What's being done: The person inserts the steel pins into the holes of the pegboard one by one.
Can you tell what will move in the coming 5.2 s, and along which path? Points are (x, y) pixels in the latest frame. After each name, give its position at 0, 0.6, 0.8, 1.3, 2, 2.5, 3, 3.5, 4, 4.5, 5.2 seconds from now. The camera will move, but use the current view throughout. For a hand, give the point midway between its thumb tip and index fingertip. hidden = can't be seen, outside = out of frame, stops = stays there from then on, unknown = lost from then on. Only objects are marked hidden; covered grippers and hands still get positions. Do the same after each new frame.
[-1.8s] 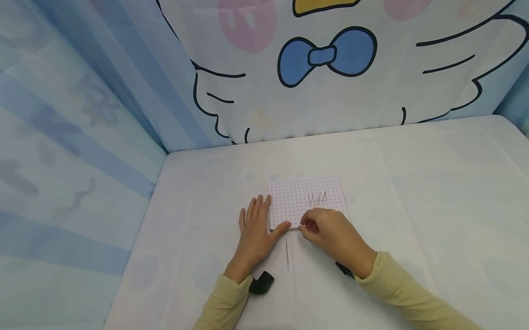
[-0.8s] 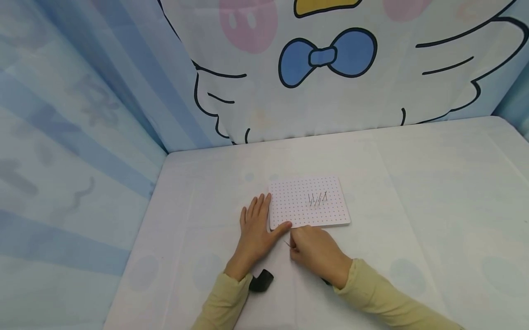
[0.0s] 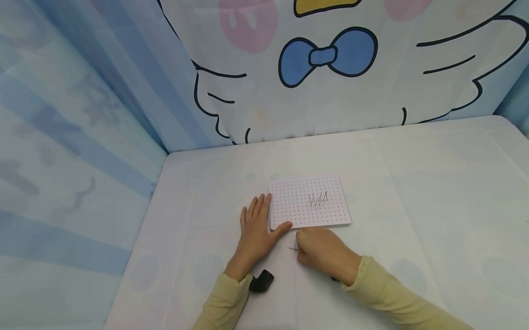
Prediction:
thin steel pin: (294, 248) (297, 235) (302, 231) (313, 218) (326, 203) stops
right hand: (307, 250) (307, 239) (309, 234) (317, 224) (330, 207) (329, 203) (328, 204) (328, 203) (326, 211) (314, 225) (300, 247)

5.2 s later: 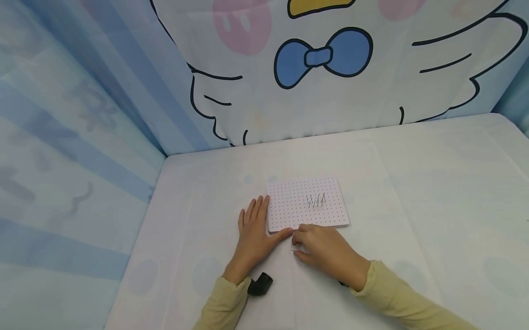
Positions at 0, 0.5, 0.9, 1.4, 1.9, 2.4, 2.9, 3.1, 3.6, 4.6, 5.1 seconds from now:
thin steel pin: (301, 253) (301, 252) (297, 253) (298, 249) (298, 246) (307, 237) (318, 225) (322, 216) (328, 202) stops
right hand: (297, 248) (300, 249) (304, 248) (302, 246) (305, 245) (311, 237) (322, 225) (326, 217) (330, 205) stops

